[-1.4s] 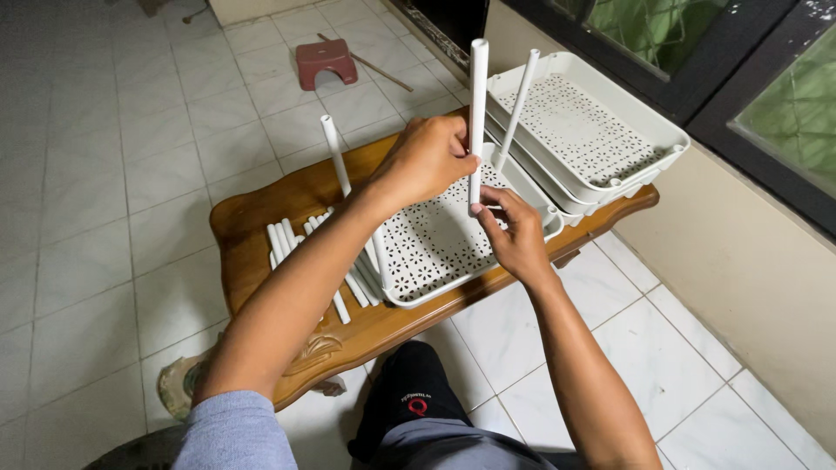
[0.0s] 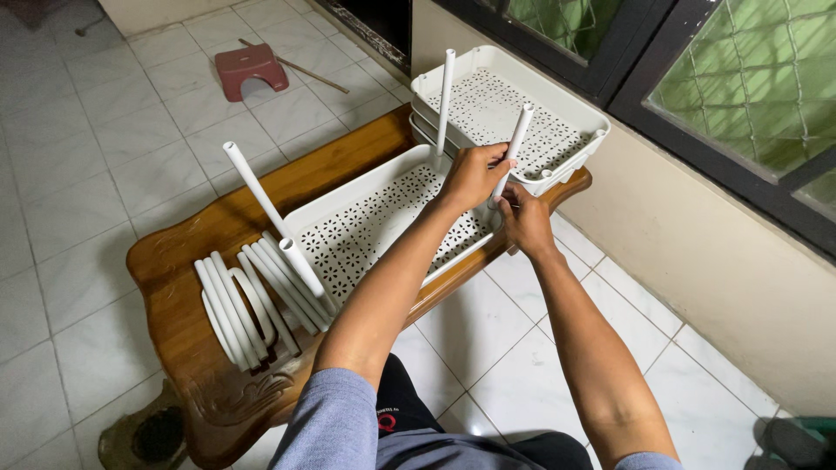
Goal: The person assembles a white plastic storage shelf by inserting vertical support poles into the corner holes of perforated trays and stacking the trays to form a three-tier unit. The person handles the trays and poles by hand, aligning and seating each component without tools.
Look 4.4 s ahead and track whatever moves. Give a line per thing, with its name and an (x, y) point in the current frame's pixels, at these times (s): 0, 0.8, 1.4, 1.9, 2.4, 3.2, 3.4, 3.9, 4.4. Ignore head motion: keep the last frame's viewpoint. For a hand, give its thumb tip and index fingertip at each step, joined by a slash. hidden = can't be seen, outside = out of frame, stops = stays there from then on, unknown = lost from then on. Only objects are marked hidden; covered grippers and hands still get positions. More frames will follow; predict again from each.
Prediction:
left hand: (513, 161)/(513, 151) (513, 161)/(512, 156) (482, 235)/(476, 208) (346, 278)/(318, 275) (343, 272)/(331, 302) (287, 190)/(293, 209) (289, 196)/(295, 215) (290, 197)/(294, 217) (293, 197)/(295, 210)
right hand: (499, 198)/(501, 187) (499, 199)/(502, 185) (498, 193)/(499, 177) (496, 196)/(499, 181) (498, 198)/(503, 182) (499, 197)/(503, 184) (499, 196)/(503, 182) (451, 182)/(456, 175) (443, 132)/(445, 125)

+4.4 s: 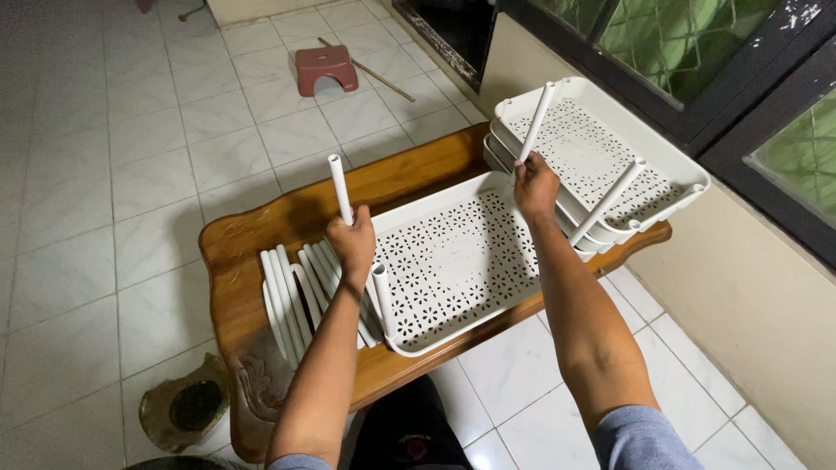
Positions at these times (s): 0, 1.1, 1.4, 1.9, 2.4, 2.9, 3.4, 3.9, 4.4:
white perforated tray: (598, 154) (598, 154) (598, 154) (637, 147) (757, 236) (814, 350) (792, 364) (773, 438) (700, 404)
left hand: (361, 206)/(360, 218) (359, 225)/(325, 211) (333, 292)/(317, 265) (453, 360)/(427, 349) (539, 311)/(528, 284) (634, 282)/(613, 247) (592, 246)/(611, 258) (609, 251)/(634, 235) (611, 273)/(622, 237)
right hand: (520, 161)/(522, 153) (638, 211)/(657, 226) (631, 213)/(634, 218) (662, 222)/(648, 232) (721, 334)/(725, 343) outside outside outside outside/(828, 424)

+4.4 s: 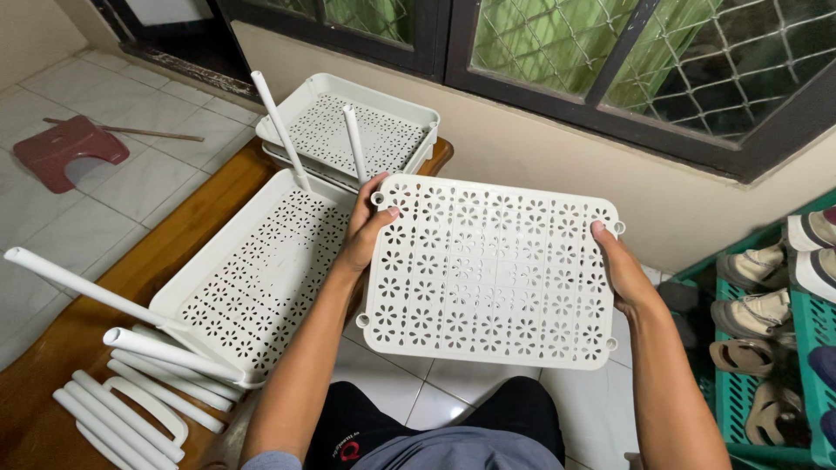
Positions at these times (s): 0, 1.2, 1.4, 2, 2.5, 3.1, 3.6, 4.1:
white perforated tray: (491, 270) (499, 225) (522, 202) (514, 245) (494, 245) (399, 128) (218, 137) (197, 152)
left hand: (392, 212)/(389, 179) (393, 228)/(382, 206) (399, 249)/(371, 200) (384, 280)/(375, 228) (388, 299)/(382, 240) (231, 204)/(214, 150) (9, 219)/outside outside
right hand: (601, 227)/(578, 229) (628, 182)/(610, 173) (705, 190)/(633, 165) (719, 272)/(655, 247) (644, 245)/(604, 231) (587, 101)/(558, 114) (378, 53)/(365, 74) (334, 71)/(327, 86)

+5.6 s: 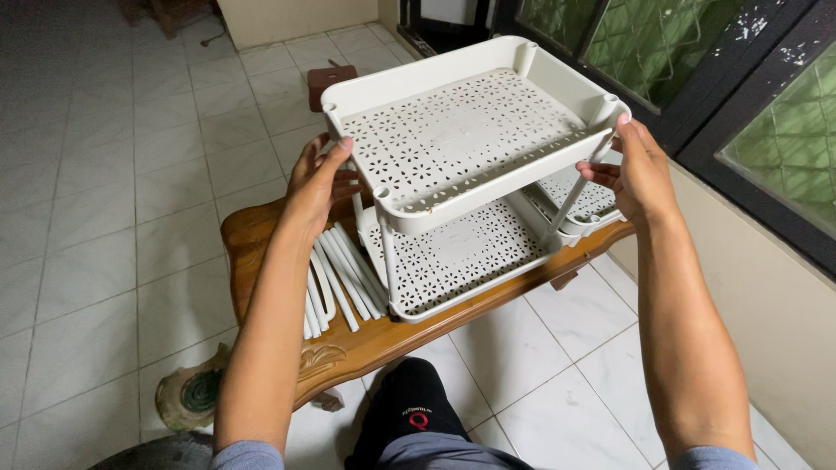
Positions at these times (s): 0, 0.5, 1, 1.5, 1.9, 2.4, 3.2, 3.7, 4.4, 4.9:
white plastic support pole: (575, 193) (565, 195) (568, 197) (567, 201) (562, 207) stops
white perforated tray: (470, 129) (460, 130) (465, 134) (466, 138) (463, 140) (476, 136) (477, 141) (480, 142) (472, 142) (476, 149)
left hand: (349, 144)/(336, 133) (346, 142)/(334, 126) (346, 142)/(340, 129) (350, 146)/(344, 132) (345, 149)/(348, 144) (319, 101)/(335, 110) (334, 103)/(358, 123) (335, 108)/(357, 125) (328, 110)/(351, 118) (330, 111)/(354, 119)
right hand: (627, 120)/(609, 123) (596, 151)/(591, 138) (597, 151)/(591, 141) (607, 148)/(602, 128) (617, 112)/(595, 129) (629, 112)/(604, 131) (626, 119)/(602, 137) (632, 119)/(606, 135) (665, 112)/(628, 138) (564, 61)/(558, 95)

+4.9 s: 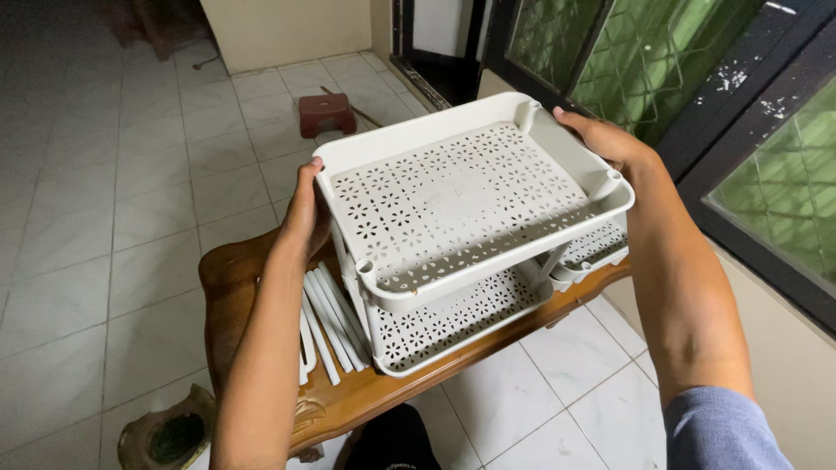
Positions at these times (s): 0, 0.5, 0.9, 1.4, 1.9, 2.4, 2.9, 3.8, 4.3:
white plastic support pole: (553, 260) (553, 260) (553, 260) (553, 260) (553, 260) (553, 260) (553, 260) (553, 260) (567, 272)
left hand: (316, 158)/(344, 161) (322, 160)/(344, 165) (320, 163)/(344, 168) (317, 161)/(342, 170) (317, 163)/(341, 169) (316, 165)/(339, 171) (323, 262)/(336, 254) (344, 266)/(381, 270) (346, 273)/(375, 269)
right hand: (559, 110)/(552, 141) (549, 108)/(546, 131) (549, 109)/(538, 128) (547, 110)/(536, 122) (547, 111)/(531, 132) (556, 111)/(542, 128) (638, 165)/(599, 173) (629, 176)/(585, 174) (647, 187)/(595, 185)

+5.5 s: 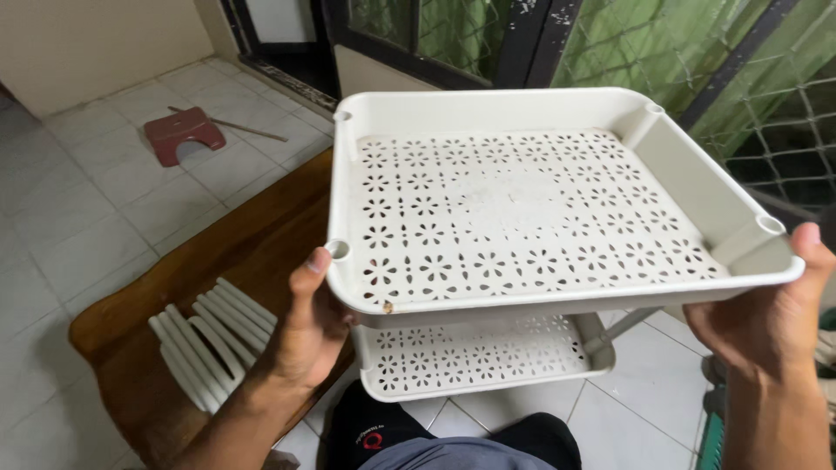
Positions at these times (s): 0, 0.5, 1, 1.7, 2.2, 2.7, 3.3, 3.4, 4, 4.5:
white plastic support pole: (631, 321) (734, 399) (690, 400) hidden hidden hidden hidden hidden hidden hidden
white perforated tray with upright poles: (477, 350) (593, 348) (592, 343) (569, 334) (562, 343) (555, 346) stops
white perforated tray: (536, 206) (680, 257) (658, 272) (620, 279) (601, 290) (594, 296) (595, 291) stops
left hand: (314, 263)/(362, 254) (500, 234)/(523, 239) (519, 240)/(538, 246) (516, 255)/(531, 262) (514, 265)/(524, 275) (516, 269)/(509, 281) (518, 263)/(515, 279) (519, 265)/(513, 279) (516, 265)/(511, 278) (516, 260)/(510, 272)
right hand: (805, 224)/(693, 196) outside (823, 397)/(783, 356) (723, 368)/(697, 351) (685, 362)/(667, 353) (671, 367)/(654, 361) (670, 364)/(659, 361) (670, 364)/(660, 363) (668, 364)/(658, 367) (667, 355)/(654, 359)

